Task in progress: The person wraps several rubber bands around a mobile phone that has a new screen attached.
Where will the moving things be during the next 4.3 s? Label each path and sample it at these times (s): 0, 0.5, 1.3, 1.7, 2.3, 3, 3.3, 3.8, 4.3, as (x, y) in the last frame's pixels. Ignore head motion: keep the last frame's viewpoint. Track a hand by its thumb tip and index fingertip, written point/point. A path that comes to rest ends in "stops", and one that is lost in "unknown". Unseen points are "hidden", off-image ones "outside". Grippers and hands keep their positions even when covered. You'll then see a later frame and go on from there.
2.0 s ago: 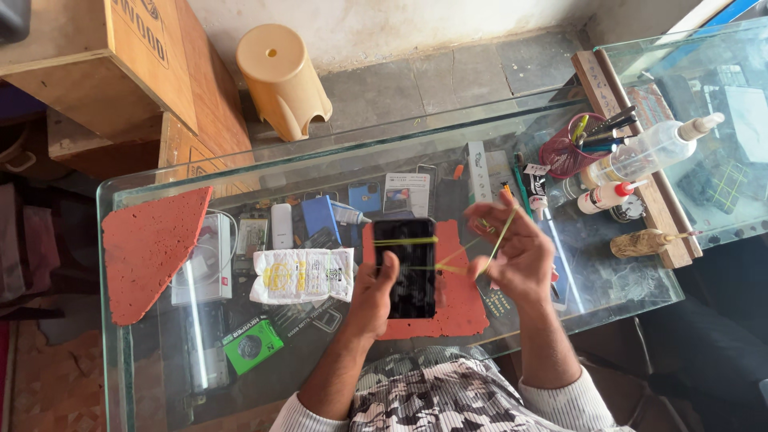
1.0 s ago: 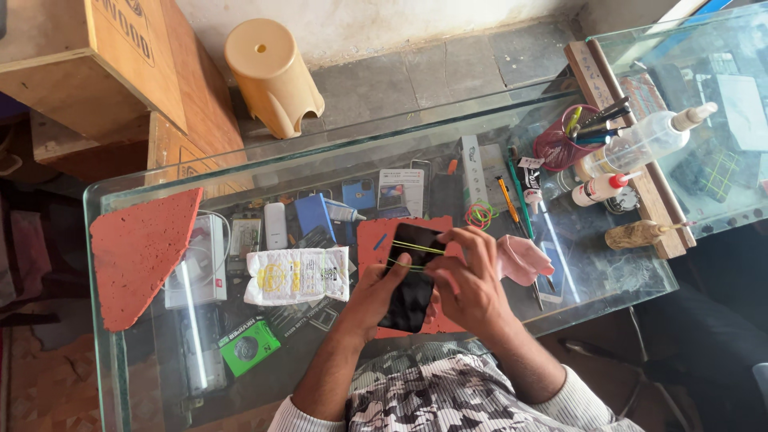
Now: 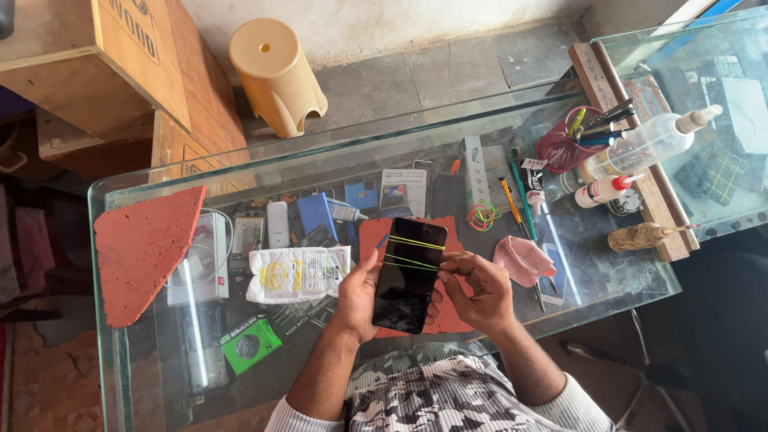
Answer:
black mobile phone: (408, 276) (410, 275) (412, 294) (412, 297) (413, 297) (387, 271) (390, 272) (394, 282) (379, 281)
green rubber band: (410, 263) (413, 261) (416, 287) (413, 290) (415, 288) (387, 258) (390, 259) (397, 272) (382, 275)
yellow rubber band: (415, 242) (416, 242) (423, 267) (423, 271) (422, 264) (383, 234) (382, 235) (387, 249) (374, 252)
pink rubber band: hidden hidden hidden hidden hidden (479, 222) (470, 231) (439, 268) (464, 271)
left hand: (375, 250)/(426, 258) (379, 249)/(427, 258) (387, 264)/(431, 285) (391, 254)/(427, 281) (388, 252)/(434, 281) (352, 241)/(411, 250) (363, 249)/(412, 247) (365, 268)/(420, 268) (378, 280)/(406, 269)
right hand: (444, 275)/(445, 267) (445, 273)/(445, 265) (457, 283)/(453, 247) (453, 286)/(451, 255) (457, 273)/(450, 249) (482, 234)/(483, 222) (477, 225)/(481, 225) (462, 253)/(445, 262) (583, 250)/(572, 250)

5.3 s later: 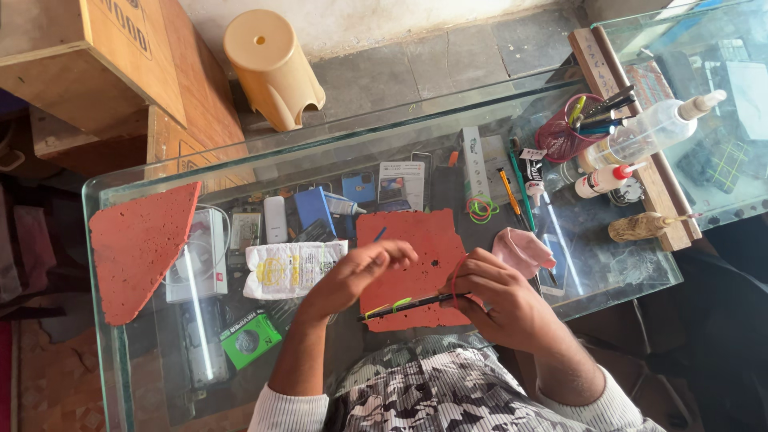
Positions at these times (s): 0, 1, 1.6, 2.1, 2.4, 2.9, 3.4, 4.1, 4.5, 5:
black mobile phone: (414, 305) (386, 273) (413, 282) (423, 301) (413, 288) (409, 283) (408, 282) (390, 261) (393, 261) (401, 267)
green rubber band: (404, 302) (388, 291) (417, 300) (414, 303) (412, 306) (407, 300) (406, 300) (392, 275) (395, 275) (403, 285)
yellow rubber band: (378, 313) (394, 315) (415, 318) (408, 322) (403, 325) (404, 325) (402, 323) (398, 298) (400, 298) (409, 306)
pink rubber band: (442, 298) (458, 243) (459, 248) (430, 286) (426, 264) (415, 247) (414, 249) (382, 227) (388, 229) (394, 238)
yellow-green rubber band: hidden hidden hidden hidden hidden hidden hidden (481, 207) (482, 208) (444, 247)
left hand: (387, 253)/(412, 258) (340, 236)/(407, 252) (387, 256)/(425, 269) (440, 286)/(432, 315) (416, 259)/(435, 282) (379, 239)/(433, 250) (381, 244)/(430, 260) (344, 225)/(408, 236) (361, 233)/(410, 236) (363, 243)/(425, 251)
right hand: (451, 305)/(448, 294) (608, 225)/(595, 266) (443, 265)/(461, 201) (441, 299)/(438, 279) (438, 274)/(445, 254) (448, 251)/(452, 245) (448, 249)/(449, 245) (496, 209)/(490, 193) (491, 201)/(493, 200) (449, 243)/(453, 242)

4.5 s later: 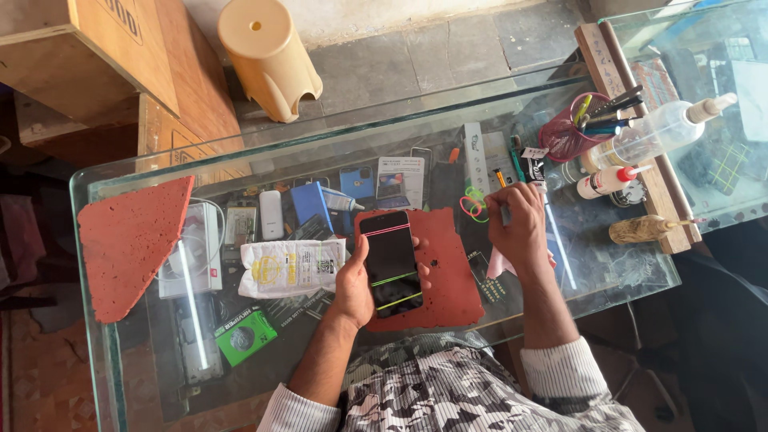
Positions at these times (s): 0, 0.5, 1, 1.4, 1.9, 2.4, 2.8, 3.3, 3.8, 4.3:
black mobile phone: (391, 263) (399, 269) (328, 273) (397, 282) (418, 286) (432, 276) (364, 250) (397, 261) (422, 299) (410, 273)
green rubber band: (394, 277) (402, 287) (330, 290) (391, 298) (382, 288) (373, 278) (365, 269) (404, 281) (407, 286) (410, 291)
yellow rubber band: (398, 300) (408, 309) (338, 309) (381, 315) (377, 309) (373, 303) (369, 297) (406, 305) (403, 310) (400, 314)
pink rubber band: (386, 229) (392, 239) (323, 246) (411, 258) (429, 262) (447, 265) (359, 211) (392, 227) (408, 233) (423, 239)
yellow-green rubber band: (482, 206) (444, 248) (494, 249) (460, 268) (437, 273) (426, 269) (467, 248) (463, 239) (428, 295) (415, 262)
left hand: (359, 234)/(409, 237) (361, 244)/(424, 253) (280, 247)/(355, 255) (355, 243)/(426, 271) (426, 295)/(416, 297) (430, 287)/(424, 300) (327, 233)/(383, 235) (372, 253)/(414, 258) (431, 295)/(417, 319) (406, 258)/(421, 277)
right hand: (492, 200)/(494, 199) (449, 243)/(453, 243) (753, 245)/(735, 249) (431, 302)/(449, 248) (436, 286)/(436, 275) (438, 298)/(453, 260) (628, 246)/(576, 267) (507, 226)/(531, 190) (432, 308)/(428, 285) (434, 274)/(431, 263)

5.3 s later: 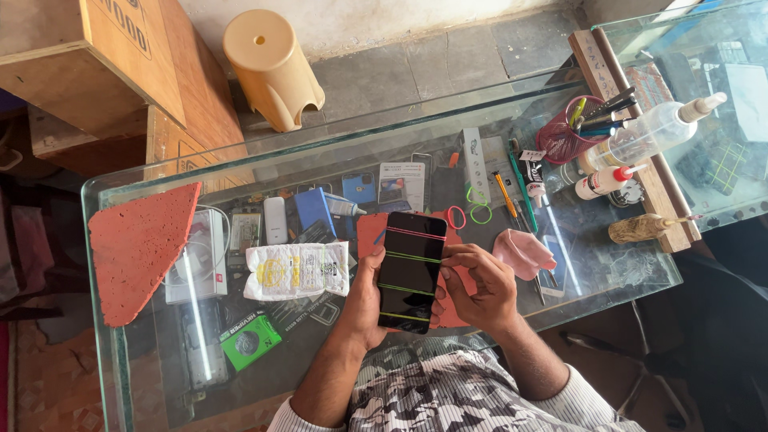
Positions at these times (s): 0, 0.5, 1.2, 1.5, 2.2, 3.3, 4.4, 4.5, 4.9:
black mobile phone: (410, 272) (409, 264) (390, 276) (394, 276) (386, 272) (384, 262) (403, 283) (401, 282) (366, 253)
green rubber band: (407, 289) (408, 282) (409, 283) (411, 285) (392, 280) (395, 274) (408, 296) (404, 295) (373, 261)
yellow rubber band: (404, 317) (407, 308) (431, 298) (433, 299) (403, 296) (411, 293) (410, 316) (412, 315) (396, 276)
pink rubber band: (415, 233) (409, 225) (359, 262) (363, 263) hidden (370, 234) hidden hidden (340, 221)
yellow-green rubber band: (413, 257) (409, 249) (381, 272) (384, 274) (387, 260) (378, 254) (408, 275) (402, 271) (352, 243)
pink rubber band: (455, 217) (455, 217) (455, 217) (455, 217) (460, 223) (403, 245) (414, 253) (408, 252) (382, 255)
left hand: (378, 247)/(433, 264) (362, 245)/(428, 254) (312, 252)/(370, 232) (332, 249)/(376, 235) (375, 237)/(378, 235) (357, 228)/(359, 222) (401, 247)/(401, 241) (390, 241)/(391, 236) (323, 217)/(326, 211)
right hand: (448, 269)/(447, 260) (443, 267)/(443, 246) (406, 313)/(418, 250) (406, 314)/(421, 254) (459, 233)/(460, 228) (432, 272)/(432, 264) (441, 270)/(440, 266) (445, 276)/(442, 270) (434, 294)/(436, 297)

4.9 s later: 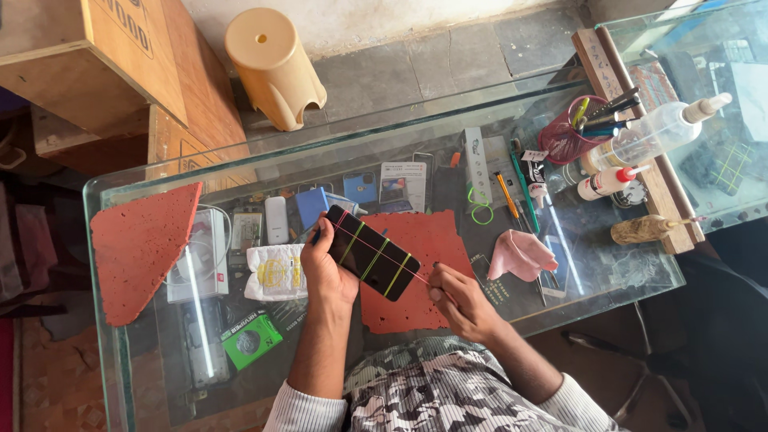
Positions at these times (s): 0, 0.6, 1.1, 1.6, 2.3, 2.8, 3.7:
black mobile phone: (366, 253) (380, 254) (383, 258) (385, 259) (394, 230) (415, 268) (398, 256)
green rubber band: (373, 260) (389, 261) (391, 268) (394, 268) (404, 223) hidden hidden
yellow rubber band: (396, 276) (412, 275) (410, 288) (412, 286) (424, 210) hidden hidden
pink rubber band: (340, 221) (355, 220) (363, 224) (364, 226) (363, 249) hidden hidden
yellow-green rubber band: (352, 242) (366, 243) (370, 246) (371, 250) (381, 237) hidden hidden
pink rubber band: (382, 254) (382, 246) (386, 254) (389, 252) (393, 219) (417, 282) (395, 271)
green rubber band: (478, 196) (478, 196) (478, 196) (478, 196) (465, 223) (421, 235) (409, 246)
left hand: (323, 217)/(326, 211) (338, 222)/(339, 214) (348, 221)/(348, 212) (348, 222)/(353, 212) (355, 249)/(354, 238) (417, 262)/(414, 237) (379, 237)/(382, 230)
right hand: (434, 294)/(435, 297) (439, 288)/(430, 284) (428, 290)/(424, 260) (443, 287)/(434, 259) (462, 238)/(457, 232) (428, 260)/(425, 244) (425, 278)/(450, 227)

